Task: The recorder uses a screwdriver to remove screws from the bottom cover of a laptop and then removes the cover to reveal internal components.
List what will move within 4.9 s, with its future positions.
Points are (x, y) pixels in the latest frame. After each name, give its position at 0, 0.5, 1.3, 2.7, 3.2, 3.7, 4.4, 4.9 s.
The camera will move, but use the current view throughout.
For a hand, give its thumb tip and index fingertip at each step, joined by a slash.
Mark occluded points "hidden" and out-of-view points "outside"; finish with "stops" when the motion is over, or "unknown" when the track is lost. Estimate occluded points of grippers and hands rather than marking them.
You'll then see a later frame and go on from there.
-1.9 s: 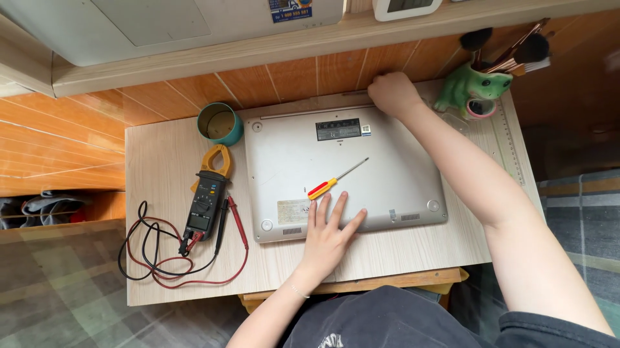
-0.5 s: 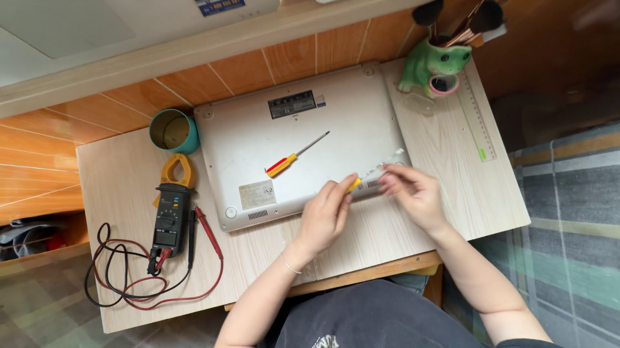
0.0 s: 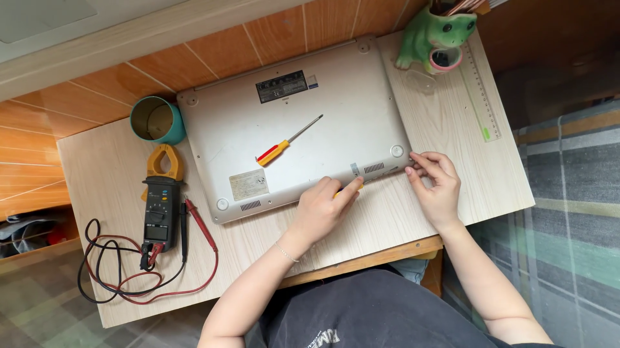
yellow and red screwdriver: (286, 143) (286, 143) (286, 143) (286, 143) (349, 154) hidden hidden hidden
yellow and dark blue screwdriver: (362, 184) (371, 176) (373, 175) (235, 121) stops
left hand: (355, 194)/(361, 179) (362, 187)/(374, 170) (365, 187)/(374, 173) (250, 134)/(242, 119) (340, 155)/(343, 144) (404, 152)/(400, 147) (423, 164)/(414, 159) (435, 145)/(434, 149)
right hand: (407, 169)/(411, 153) (409, 166)/(411, 153) (412, 156)/(411, 154) (410, 78)/(407, 76) (403, 135)/(404, 140) (419, 156)/(414, 157) (416, 149)/(409, 147) (423, 145)/(421, 148)

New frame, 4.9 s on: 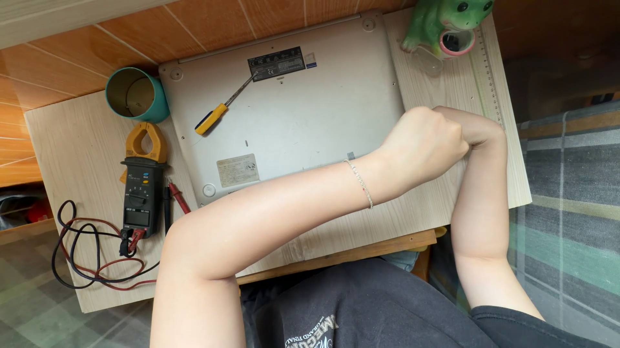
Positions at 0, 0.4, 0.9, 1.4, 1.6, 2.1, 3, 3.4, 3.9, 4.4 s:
yellow and red screwdriver: hidden hidden hidden hidden hidden (293, 132) (286, 136) (286, 136) (286, 136) (279, 128)
left hand: (440, 144)/(438, 149) (432, 140)/(426, 148) (441, 146)/(441, 143) (418, 144)/(418, 141) (410, 147)/(400, 148) (288, 140)/(283, 131) (406, 155)/(405, 149) (394, 142)/(395, 134) (278, 111)/(277, 106) (268, 139)/(271, 126)
right hand: (425, 142)/(422, 145) (426, 142)/(422, 142) (426, 138)/(421, 137) (421, 143)/(415, 139) (415, 148)/(411, 147) (414, 149)/(416, 149) (420, 147)/(412, 144) (418, 148)/(410, 145) (418, 144)/(415, 142) (399, 68)/(404, 79)

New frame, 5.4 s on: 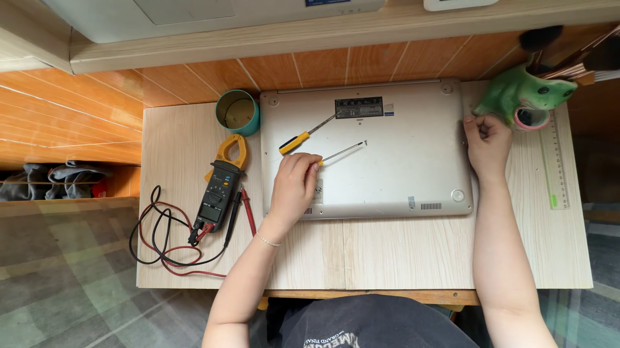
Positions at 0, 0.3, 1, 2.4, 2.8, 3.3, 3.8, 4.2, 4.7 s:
yellow and red screwdriver: (325, 160) (335, 158) (295, 153) hidden hidden hidden hidden hidden hidden
tiny dark screw: (365, 143) (371, 144) (328, 134) hidden hidden hidden hidden hidden hidden
left hand: (317, 166)/(318, 159) (328, 163)/(329, 156) (285, 160)/(288, 153) (365, 205)/(367, 200) (379, 203)/(378, 198) (408, 233)/(395, 230) (419, 219)/(406, 216) (421, 219)/(410, 215) (422, 224)/(413, 222)
right hand: (467, 117)/(469, 129) (468, 116)/(469, 128) (466, 116)/(467, 129) (421, 144)/(454, 111) (418, 143)/(454, 108) (420, 143)/(458, 107) (418, 141)/(455, 106) stops

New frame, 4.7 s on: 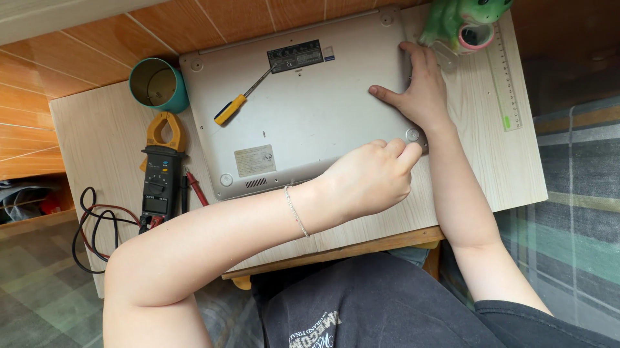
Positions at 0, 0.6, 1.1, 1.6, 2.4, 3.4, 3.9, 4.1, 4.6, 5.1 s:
left hand: (391, 185)/(381, 185) (391, 176)/(388, 183) (401, 177)/(399, 173) (396, 163)/(398, 162) (401, 170)/(398, 163) (393, 163)/(390, 169) (408, 164)/(403, 169) (399, 159)/(398, 165) (403, 163)/(398, 164) (409, 164)/(400, 162)

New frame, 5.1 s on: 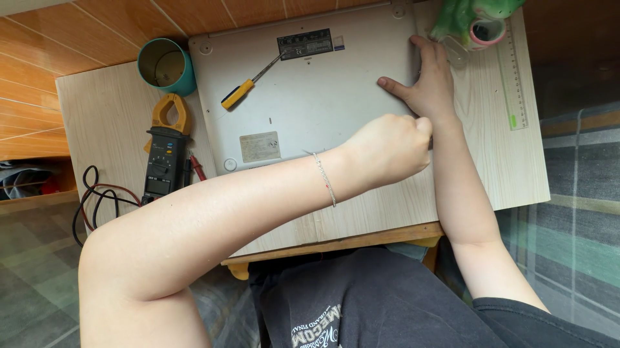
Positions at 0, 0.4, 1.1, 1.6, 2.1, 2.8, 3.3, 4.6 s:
left hand: (415, 153)/(406, 152) (385, 147)/(385, 148) (395, 148)/(391, 150) (399, 147)/(392, 154) (401, 151)/(398, 147) (386, 150)/(382, 153) (374, 152)/(370, 153) (251, 95)/(245, 83)

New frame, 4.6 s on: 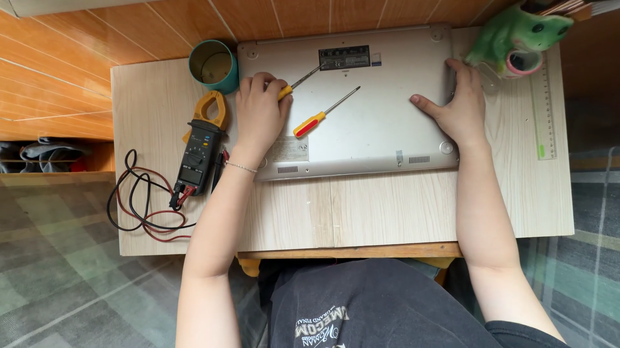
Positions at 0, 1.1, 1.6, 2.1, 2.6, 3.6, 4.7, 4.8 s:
yellow and red screwdriver: (324, 114) (324, 114) (324, 114) (324, 114) (324, 114) (229, 137) hidden hidden
yellow and dark blue screwdriver: (291, 88) (357, 170) (322, 145) (187, 110) (241, 128) (223, 126) (237, 135) (233, 141)
left hand: (288, 99)/(284, 87) (352, 175)/(351, 166) (319, 154)/(315, 142) (186, 115)/(178, 112) (245, 133)/(236, 124) (235, 147)/(225, 127) (241, 149)/(233, 150) (236, 145)/(224, 145)

